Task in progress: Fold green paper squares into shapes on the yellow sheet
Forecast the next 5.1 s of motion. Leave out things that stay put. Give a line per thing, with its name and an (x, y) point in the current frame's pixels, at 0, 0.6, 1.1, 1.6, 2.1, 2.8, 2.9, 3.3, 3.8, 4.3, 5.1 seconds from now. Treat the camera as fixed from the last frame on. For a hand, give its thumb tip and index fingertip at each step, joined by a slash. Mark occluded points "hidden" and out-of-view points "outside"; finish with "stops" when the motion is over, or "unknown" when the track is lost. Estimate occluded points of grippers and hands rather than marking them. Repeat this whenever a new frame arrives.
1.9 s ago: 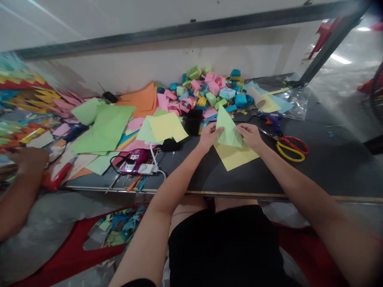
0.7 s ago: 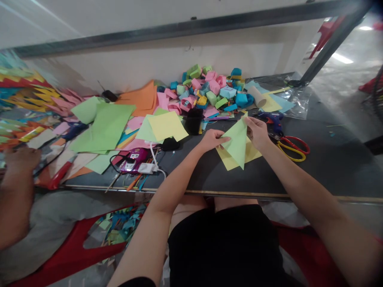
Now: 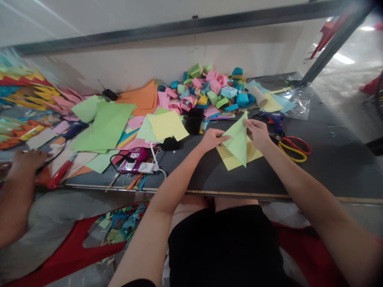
light green paper square: (238, 141) (239, 144) (238, 142) (235, 128) (234, 126) (233, 126) (233, 126) (222, 114) (224, 117) (218, 121) (218, 120)
left hand: (232, 137)/(226, 140) (235, 145)/(231, 143) (233, 142)/(227, 142) (228, 128)/(222, 132) (224, 124)/(221, 124) (224, 123)/(220, 126) (224, 123)/(220, 124) (212, 116)/(210, 121) (215, 117)/(211, 124) (216, 118)/(213, 121) (216, 120)/(212, 126)
right hand: (243, 120)/(244, 126) (248, 116)/(243, 121) (252, 114)/(248, 114) (238, 122)/(239, 126) (234, 128)/(234, 128) (234, 128)/(234, 129) (234, 128)/(233, 129) (231, 129)/(230, 128) (229, 135)/(229, 142) (228, 135)/(231, 138) (232, 130)/(235, 132)

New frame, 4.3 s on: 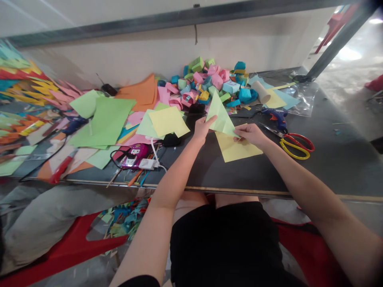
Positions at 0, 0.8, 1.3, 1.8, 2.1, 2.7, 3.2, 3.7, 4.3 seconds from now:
light green paper square: (220, 117) (220, 116) (223, 119) (229, 140) (227, 144) (228, 147) (227, 144) (226, 136) (228, 130)
left hand: (218, 114)/(214, 118) (218, 116)/(214, 122) (218, 116)/(214, 124) (227, 124)/(220, 131) (232, 128)/(226, 131) (224, 119)/(222, 123) (228, 123)/(223, 128) (229, 124)/(223, 128) (224, 117)/(229, 127)
right hand: (230, 131)/(232, 135) (234, 126)/(237, 128) (239, 119)/(240, 119) (230, 133)/(232, 136) (229, 137)/(232, 141) (228, 140)/(231, 144) (228, 137)/(230, 140) (232, 137)/(228, 135) (229, 130)/(234, 133)

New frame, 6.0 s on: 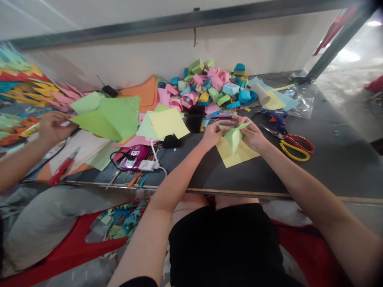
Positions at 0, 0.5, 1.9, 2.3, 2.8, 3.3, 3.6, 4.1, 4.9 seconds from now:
light green paper square: (233, 136) (238, 127) (229, 153) (229, 154) (230, 155) (231, 154) (230, 154) (232, 145) (227, 141)
left hand: (233, 125)/(230, 124) (220, 122)/(221, 119) (232, 125)/(230, 126) (230, 123)/(227, 125) (225, 125)/(221, 126) (227, 120)/(228, 122) (228, 123)/(225, 124) (235, 128)/(227, 136) (227, 120)/(224, 128)
right hand: (239, 124)/(236, 125) (247, 115)/(245, 120) (228, 134)/(229, 135) (227, 133)/(228, 135) (226, 135)/(226, 138) (228, 133)/(229, 136) (227, 134)/(229, 137) (233, 125)/(234, 130) (227, 128)/(236, 137)

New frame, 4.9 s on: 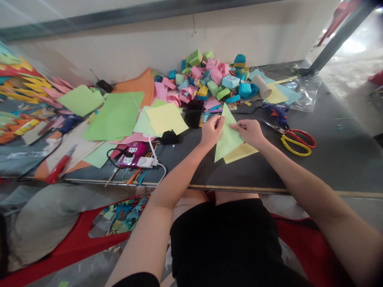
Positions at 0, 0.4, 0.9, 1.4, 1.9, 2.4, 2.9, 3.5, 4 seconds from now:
light green paper square: (227, 136) (228, 138) (228, 142) (228, 145) (226, 145) (224, 146) (230, 130) (238, 121) (235, 118)
left hand: (227, 115)/(224, 123) (223, 114)/(222, 118) (224, 114)/(219, 121) (223, 112)/(220, 119) (222, 111)/(218, 121) (217, 114)/(216, 121) (228, 119)/(226, 114) (232, 135)/(228, 114) (223, 118)/(219, 126)
right hand: (227, 123)/(236, 133) (227, 126)/(238, 134) (225, 130)/(232, 136) (225, 133)/(238, 139) (223, 134)/(232, 139) (223, 135)/(230, 141) (234, 121)/(240, 130) (246, 110)/(249, 122) (248, 108)/(250, 124)

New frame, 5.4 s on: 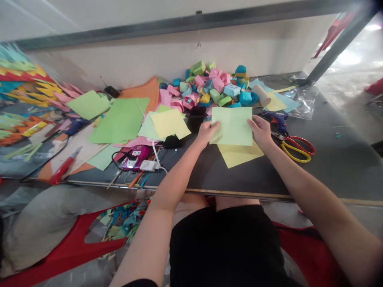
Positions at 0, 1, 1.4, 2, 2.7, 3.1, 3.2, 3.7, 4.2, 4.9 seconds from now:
light green paper square: (232, 126) (228, 123) (226, 124) (228, 127) (234, 124) (230, 121) (229, 119) (226, 117) (227, 115) (225, 122)
left hand: (222, 119)/(216, 129) (220, 119)/(219, 119) (218, 117)/(219, 117) (221, 119)/(225, 119) (226, 125)/(226, 118) (223, 122)/(222, 116) (221, 121)/(220, 116) (214, 114)/(216, 114) (216, 113)/(222, 114) (203, 111)/(229, 117)
right hand: (245, 119)/(243, 119) (242, 123)/(240, 117) (236, 138)/(233, 129) (240, 128)/(235, 128) (239, 130)/(261, 105) (245, 126)/(253, 111) (244, 127)/(249, 111) (248, 125)/(237, 125) (237, 132)/(224, 124) (235, 138)/(223, 128)

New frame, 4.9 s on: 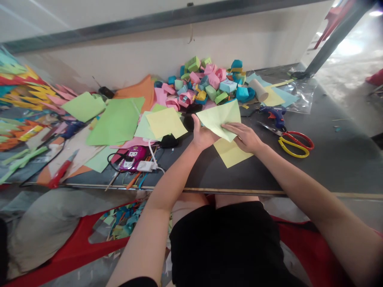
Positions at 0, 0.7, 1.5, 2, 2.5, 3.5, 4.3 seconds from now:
light green paper square: (221, 120) (223, 119) (229, 127) (229, 126) (228, 125) (221, 117) (233, 142)
left hand: (197, 108)/(225, 114) (226, 123)/(222, 114) (225, 122)/(225, 127) (223, 120)/(224, 124) (215, 113)/(216, 120) (193, 104)/(203, 103) (233, 133)/(237, 136)
right hand: (232, 136)/(219, 126) (231, 126)/(231, 127) (239, 116)/(238, 119) (240, 115)/(238, 120) (224, 141)/(228, 140) (229, 138)/(233, 135) (241, 120)/(240, 126)

